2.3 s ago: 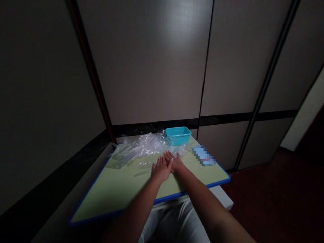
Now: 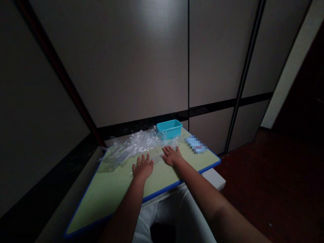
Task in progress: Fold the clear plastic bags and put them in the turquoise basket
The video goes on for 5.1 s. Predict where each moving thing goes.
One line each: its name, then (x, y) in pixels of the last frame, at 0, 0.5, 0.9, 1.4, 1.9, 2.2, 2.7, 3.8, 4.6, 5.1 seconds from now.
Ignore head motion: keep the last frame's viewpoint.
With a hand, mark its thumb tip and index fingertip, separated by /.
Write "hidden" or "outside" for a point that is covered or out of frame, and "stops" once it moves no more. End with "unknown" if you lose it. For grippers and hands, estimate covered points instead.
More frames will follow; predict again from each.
clear plastic bag: (154, 160) (154, 160) (154, 160) (153, 162) (155, 160) (153, 161) (148, 162) (142, 167) (145, 166) (146, 167)
left hand: (152, 160)/(148, 155) (151, 161)/(141, 157) (176, 150)/(172, 146) (167, 154)/(160, 152) (155, 160)/(150, 154) (145, 163)/(142, 156) (135, 166)/(132, 159) (138, 159)/(137, 165) (139, 165)/(141, 164) (139, 165)/(142, 164)

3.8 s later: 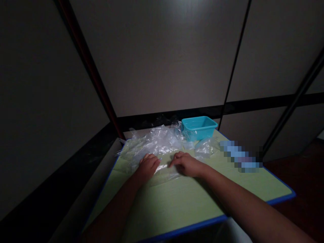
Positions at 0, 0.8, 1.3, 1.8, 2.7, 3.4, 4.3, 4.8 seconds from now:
clear plastic bag: (165, 173) (169, 172) (170, 173) (169, 174) (174, 171) (171, 173) stops
left hand: (160, 161)/(159, 167) (162, 169)/(164, 168) (162, 170)/(165, 169) (164, 171)/(166, 172) (166, 171)/(166, 171) (166, 174)/(168, 172) (159, 168)/(160, 167) (161, 160)/(169, 150)
right hand: (180, 168)/(169, 168) (175, 165)/(170, 161) (176, 167)/(170, 168) (178, 166)/(170, 165) (178, 155)/(176, 153) (174, 168)/(169, 160) (173, 201)/(163, 172) (171, 198)/(165, 162)

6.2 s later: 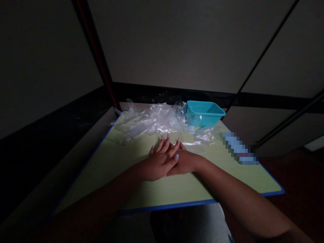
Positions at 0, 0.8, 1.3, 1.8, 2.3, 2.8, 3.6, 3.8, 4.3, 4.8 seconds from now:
clear plastic bag: (170, 151) (165, 152) (163, 153) (163, 151) (172, 147) (173, 147) (172, 154) (173, 153) (179, 153) (182, 153)
left hand: (179, 156)/(179, 143) (161, 144)/(159, 129) (156, 145)/(154, 132) (156, 145)/(154, 134) (159, 145)/(163, 138) (160, 150)/(165, 142) (159, 145)/(160, 139) (164, 150)/(167, 142) (176, 163)/(176, 157) (177, 166)/(177, 158)
right hand: (165, 177)/(155, 151) (163, 177)/(158, 144) (165, 166)/(163, 140) (170, 154)/(171, 137) (192, 133)/(192, 132) (189, 142)/(191, 138) (192, 152)/(192, 147) (194, 152)/(193, 147) (192, 148)/(191, 144) (195, 151)/(195, 146)

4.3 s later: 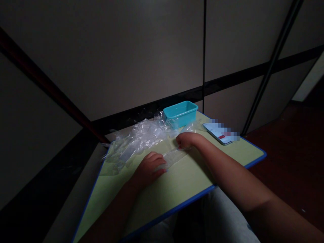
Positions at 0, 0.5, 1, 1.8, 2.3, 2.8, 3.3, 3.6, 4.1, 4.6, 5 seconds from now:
clear plastic bag: (170, 159) (171, 159) (171, 156) (165, 160) (163, 160) (159, 164) (157, 165) (156, 165) (156, 167) (154, 170) (154, 171)
left hand: (166, 170)/(167, 165) (168, 173)/(168, 166) (167, 175)/(169, 165) (166, 175)/(169, 166) (161, 170)/(163, 165) (136, 145)/(145, 153) (138, 146)/(146, 160) stops
right hand: (181, 149)/(180, 146) (183, 152)/(184, 146) (178, 144)/(181, 144) (162, 144)/(165, 145) (160, 148)/(162, 149) (158, 150)/(163, 151) (157, 150)/(164, 152) (157, 152)/(163, 153) (156, 159)/(161, 159) (154, 157)/(159, 163) (151, 164)/(151, 170)

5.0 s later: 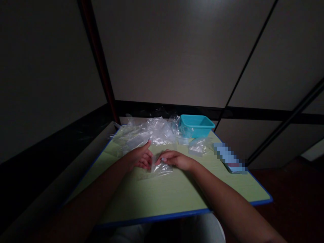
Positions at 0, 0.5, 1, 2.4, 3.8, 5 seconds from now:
left hand: (151, 139)/(153, 158) (158, 159)/(153, 162) (155, 162)/(152, 161) (153, 157)/(149, 159) (161, 169)/(162, 150) (161, 171)/(158, 149)
right hand: (162, 161)/(157, 167) (163, 156)/(159, 157) (162, 157)/(159, 152) (162, 160)/(158, 156) (163, 157)/(160, 156) (159, 176)/(157, 158)

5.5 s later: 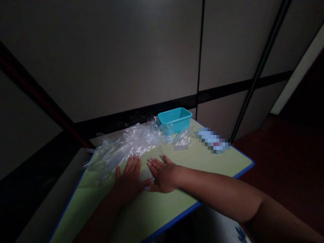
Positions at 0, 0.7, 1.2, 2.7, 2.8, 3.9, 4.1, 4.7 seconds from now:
clear plastic bag: (146, 178) (145, 174) (148, 173) (152, 175) (152, 175) (151, 174) (152, 173) (152, 171)
left hand: (149, 178)/(140, 159) (139, 169)/(140, 159) (144, 175)/(143, 170) (152, 184)/(147, 171) (152, 184)/(147, 171) (149, 178)/(152, 165) (152, 183)/(153, 165) (154, 181)/(150, 162)
right hand: (146, 192)/(147, 166) (148, 190)/(147, 164) (153, 183)/(146, 168) (164, 176)/(156, 166) (164, 175)/(156, 166) (163, 182)/(153, 155) (161, 182)/(152, 156) (158, 173)/(152, 155)

